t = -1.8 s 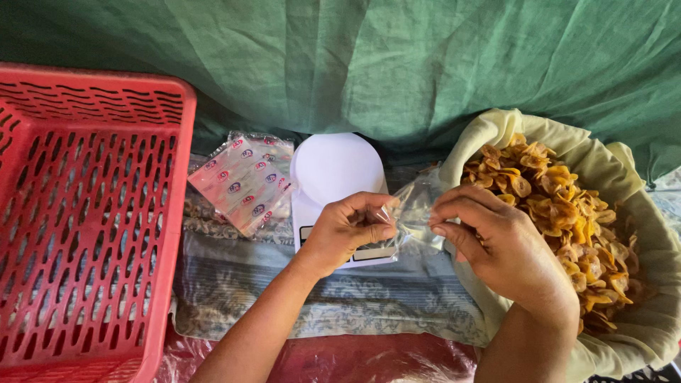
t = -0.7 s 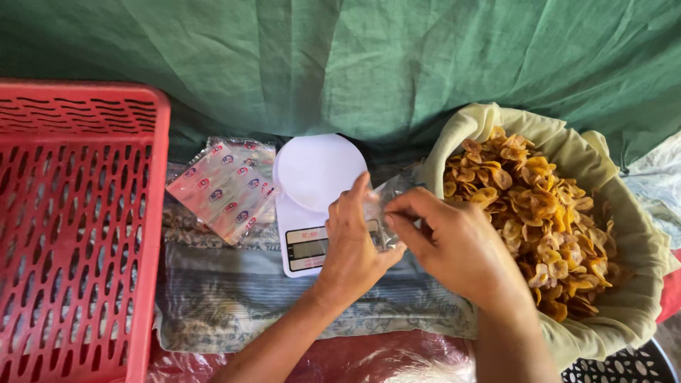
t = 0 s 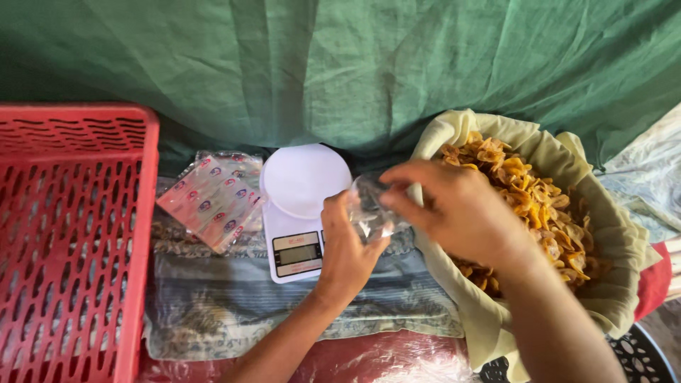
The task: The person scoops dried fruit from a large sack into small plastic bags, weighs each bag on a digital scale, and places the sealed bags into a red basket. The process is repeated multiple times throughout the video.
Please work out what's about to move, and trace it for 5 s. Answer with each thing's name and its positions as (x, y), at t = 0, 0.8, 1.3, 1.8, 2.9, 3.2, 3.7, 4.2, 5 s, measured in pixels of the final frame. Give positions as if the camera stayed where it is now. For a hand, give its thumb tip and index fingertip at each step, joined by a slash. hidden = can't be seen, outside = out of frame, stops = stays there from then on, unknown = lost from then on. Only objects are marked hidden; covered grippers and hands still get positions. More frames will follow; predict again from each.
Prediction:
small clear plastic bag: (372, 207) (383, 222) (383, 223) (379, 220) stops
left hand: (390, 229)/(353, 188) (396, 246)/(363, 198) (397, 246)/(362, 199) (388, 244)/(351, 196) (393, 244)/(356, 195) (393, 242)/(354, 193) (391, 243)/(356, 195) (393, 246)/(356, 197) (389, 240)/(355, 195)
right hand: (390, 202)/(392, 179) (442, 180)/(435, 175) (463, 210)/(467, 184) (459, 191)/(458, 173) (457, 210)/(457, 199) (440, 184)/(440, 174) (433, 183)/(428, 169) (457, 192)/(452, 183) (422, 169)/(420, 158)

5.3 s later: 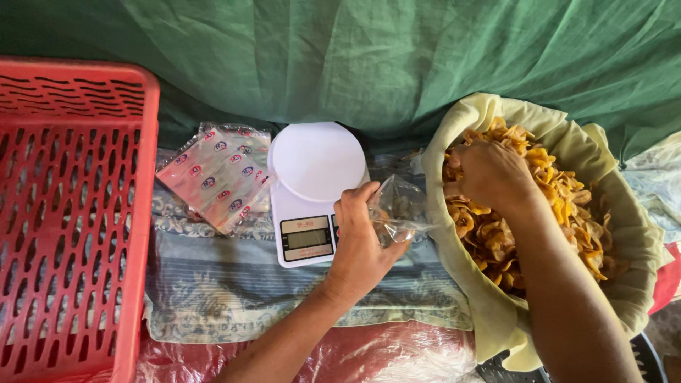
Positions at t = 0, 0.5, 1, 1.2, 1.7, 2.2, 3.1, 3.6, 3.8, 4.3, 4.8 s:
small clear plastic bag: (398, 211) (398, 207) (411, 190) (415, 197) (409, 212) (424, 221) (411, 208) (420, 190) (421, 196) (413, 198) (412, 203)
dried fruit chip: hidden (451, 177) (410, 200) (403, 217) (403, 230) (398, 222) (406, 224) (401, 225) (406, 225) stops
dried fruit chip: hidden hidden hidden hidden hidden hidden (402, 196) (377, 194) (379, 200) stops
dried fruit chip: hidden hidden hidden hidden hidden hidden hidden hidden hidden (484, 183) (440, 194)
left hand: (409, 237)/(375, 183) (405, 232)/(371, 180) (368, 199)/(364, 174) (368, 193)/(372, 182) (391, 219)/(396, 204) (402, 229)/(397, 191) (408, 235)/(394, 187) (391, 214)/(388, 185) (401, 220)/(397, 195) (399, 222)/(390, 196) (404, 232)/(391, 187)
right hand: (442, 190)/(456, 167) (469, 174)/(462, 171) (441, 184)/(421, 161) (435, 186)/(419, 165) (456, 177)/(448, 158) (478, 188)/(477, 185) (415, 199)/(412, 188) (468, 166)/(456, 155) (475, 201)/(474, 189) (495, 177)/(499, 166) (459, 194)/(453, 182)

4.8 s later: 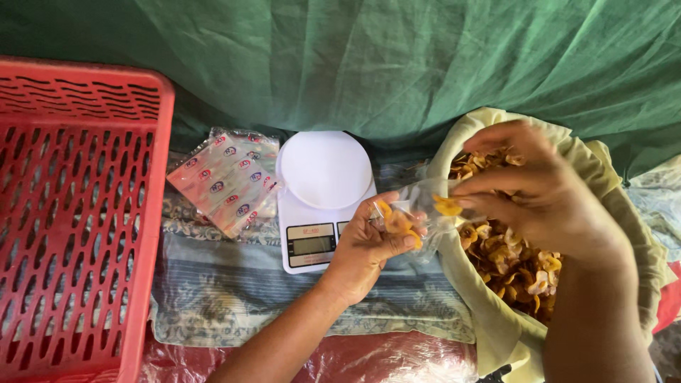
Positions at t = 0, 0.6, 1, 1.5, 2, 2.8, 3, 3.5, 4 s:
small clear plastic bag: (418, 214) (432, 215) (431, 207) (429, 208) (426, 206) (422, 220) (427, 219) (425, 219) (421, 216)
dried fruit chip: (447, 206) (417, 224) hidden hidden hidden hidden hidden hidden hidden
left hand: (410, 242)/(398, 197) (398, 237)/(399, 191) (399, 226)/(403, 212) (401, 226)/(405, 210) (404, 230)/(404, 207) (409, 239)/(410, 222) (407, 236)/(404, 214) (406, 237)/(404, 215) (408, 238)/(405, 209)
right hand: (466, 207)/(461, 195) (471, 216)/(442, 199) (498, 167)/(488, 147) (470, 197)/(476, 188) (530, 174)/(524, 164) (473, 208)/(455, 202) (470, 174)/(468, 154) (494, 178)/(493, 167) (457, 215)/(450, 197)

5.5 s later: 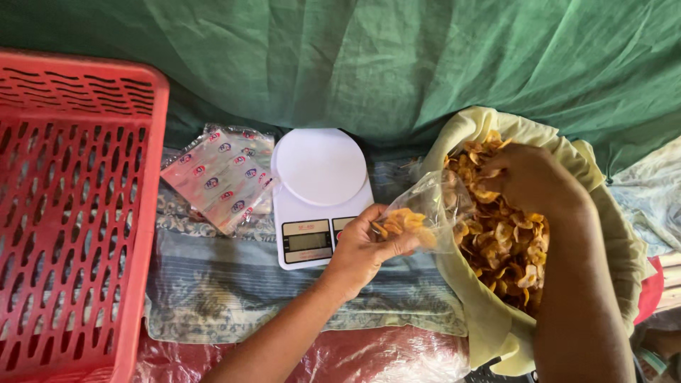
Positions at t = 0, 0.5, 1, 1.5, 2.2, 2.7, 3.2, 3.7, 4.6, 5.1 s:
small clear plastic bag: (425, 214) (423, 212) (421, 207) (414, 212) (426, 197) (426, 201) (420, 199) (418, 212) (421, 207) (428, 206)
dried fruit chip: hidden (480, 199) (496, 165) (409, 213) hidden hidden hidden hidden hidden hidden
dried fruit chip: hidden hidden hidden hidden hidden hidden (493, 179) (443, 204) (419, 202) hidden
left hand: (412, 238)/(406, 219) (410, 237)/(402, 218) (408, 233)/(401, 217) (415, 245)/(405, 213) (397, 223)/(398, 206) (397, 223)/(395, 210) (392, 221)/(392, 207) (399, 228)/(392, 205) (405, 237)/(384, 184) (401, 228)/(398, 202)
right hand: (482, 187)/(485, 175) (489, 191)/(493, 183) (511, 162)/(513, 152) (441, 219)/(416, 186) (483, 163)/(477, 149) (456, 188)/(461, 175) (496, 176)/(498, 166) (450, 210)/(454, 190) (444, 209)/(446, 195) (463, 202)/(461, 185)

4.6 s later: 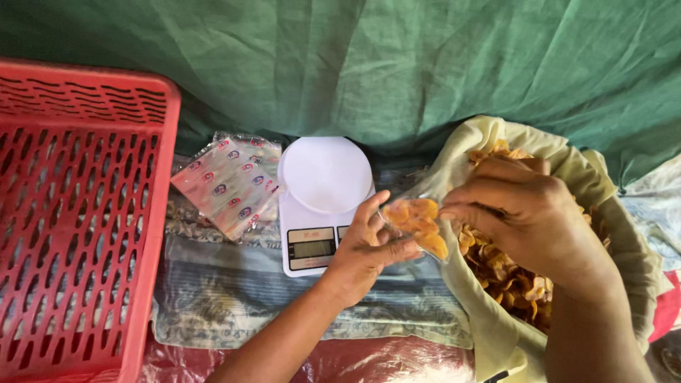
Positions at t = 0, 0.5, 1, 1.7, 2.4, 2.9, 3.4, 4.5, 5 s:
small clear plastic bag: (424, 215) (432, 214) (434, 221) (436, 225) (427, 213) (436, 221) (419, 216) (436, 221) (430, 216)
dried fruit chip: hidden hidden hidden hidden hidden (506, 203) (414, 208) hidden hidden
left hand: (408, 245)/(388, 192) (404, 236)/(402, 210) (407, 239)/(401, 211) (409, 239)/(405, 211) (402, 232)/(395, 201) (407, 237)/(404, 206) (404, 235)/(399, 209) (412, 245)/(408, 220) (409, 240)/(404, 217)
right hand: (446, 217)/(448, 203) (467, 210)/(465, 193) (476, 210)/(464, 203) (500, 212)/(498, 196) (476, 225)/(474, 209) (527, 224)/(526, 199) (458, 218)/(439, 189) (465, 195)/(460, 176) (503, 176)/(508, 167)

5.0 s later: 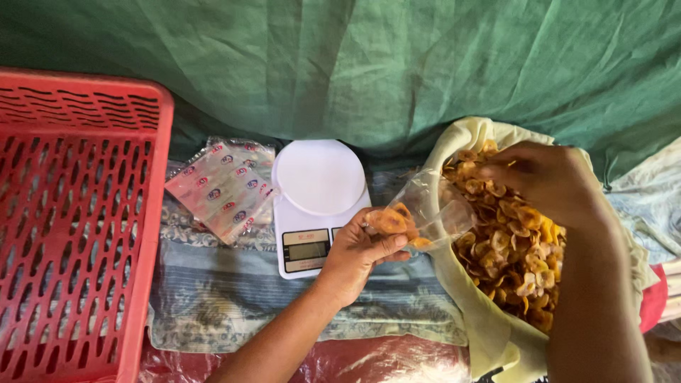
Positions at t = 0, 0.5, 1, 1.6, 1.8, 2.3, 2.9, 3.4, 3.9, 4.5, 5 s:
small clear plastic bag: (422, 215) (422, 225) (427, 219) (420, 225) (418, 223) (415, 221) (419, 228) (417, 227) (405, 213) (422, 215) (424, 212)
left hand: (402, 239)/(397, 217) (404, 244)/(398, 217) (403, 243)/(399, 208) (404, 246)/(401, 216) (403, 246)/(400, 211) (400, 237)/(396, 215) (392, 228)/(398, 213) (411, 251)/(404, 218) (400, 234)/(394, 212) (406, 257)/(398, 202) (403, 246)/(403, 221)
right hand: (491, 174)/(496, 166) (448, 216)/(451, 197) (466, 212)/(455, 198) (460, 217)/(452, 190) (459, 239)/(454, 213) (506, 188)/(503, 172) (453, 222)/(448, 210) (433, 225)/(430, 213) (451, 244)/(446, 226) (459, 236)/(458, 217) (474, 197)/(455, 189)

